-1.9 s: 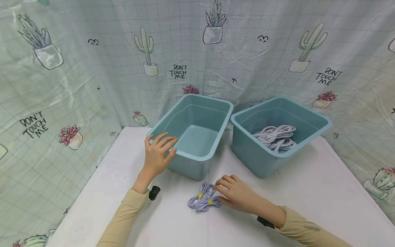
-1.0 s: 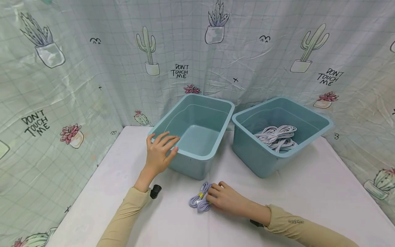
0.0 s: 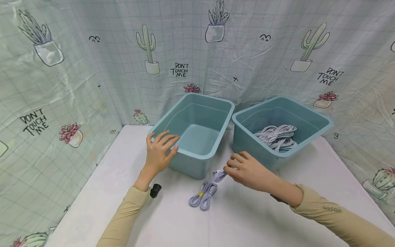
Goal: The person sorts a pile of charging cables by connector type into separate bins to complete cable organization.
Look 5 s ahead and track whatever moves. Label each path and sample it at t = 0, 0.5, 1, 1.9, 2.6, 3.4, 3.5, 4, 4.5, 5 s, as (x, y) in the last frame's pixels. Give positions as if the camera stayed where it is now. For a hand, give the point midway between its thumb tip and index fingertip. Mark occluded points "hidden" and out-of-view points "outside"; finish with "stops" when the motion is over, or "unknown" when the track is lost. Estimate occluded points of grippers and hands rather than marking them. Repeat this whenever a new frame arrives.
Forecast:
coiled lavender cable with yellow tie: (221, 175) (228, 142) (221, 121) (197, 106) (205, 139) stops
right hand: (227, 174) (235, 141) (225, 121) (199, 105) (205, 110) (218, 140) (219, 144) (221, 171) (211, 193) (208, 199)

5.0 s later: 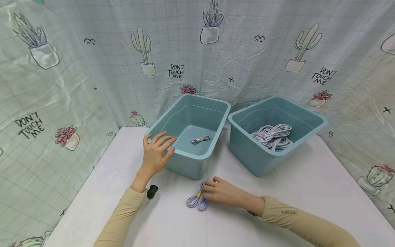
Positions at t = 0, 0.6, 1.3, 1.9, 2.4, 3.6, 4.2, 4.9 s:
coiled lavender cable: (204, 200) (203, 200) (205, 193) (214, 183) (223, 161) (205, 111) (193, 102) (181, 138)
right hand: (204, 199) (205, 198) (207, 192) (218, 180) (228, 157) (212, 108) (197, 98) (204, 103)

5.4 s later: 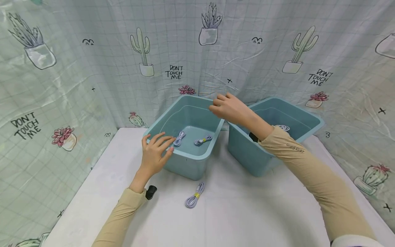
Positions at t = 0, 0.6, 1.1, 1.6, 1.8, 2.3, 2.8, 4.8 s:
coiled lavender cable with yellow tie: (196, 196) (196, 196) (196, 196) (196, 196) (196, 196) (194, 199) (193, 200) (226, 131)
right hand: (213, 113) (223, 139) (219, 158) (208, 178) (203, 186) (196, 197) (195, 197) (231, 130)

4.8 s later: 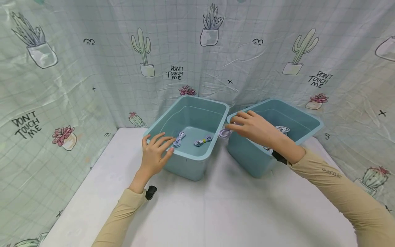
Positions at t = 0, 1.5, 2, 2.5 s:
coiled lavender cable with yellow tie: (226, 132) (193, 98) (191, 136) (191, 136)
right hand: (231, 131) (196, 96) (207, 102) (225, 113)

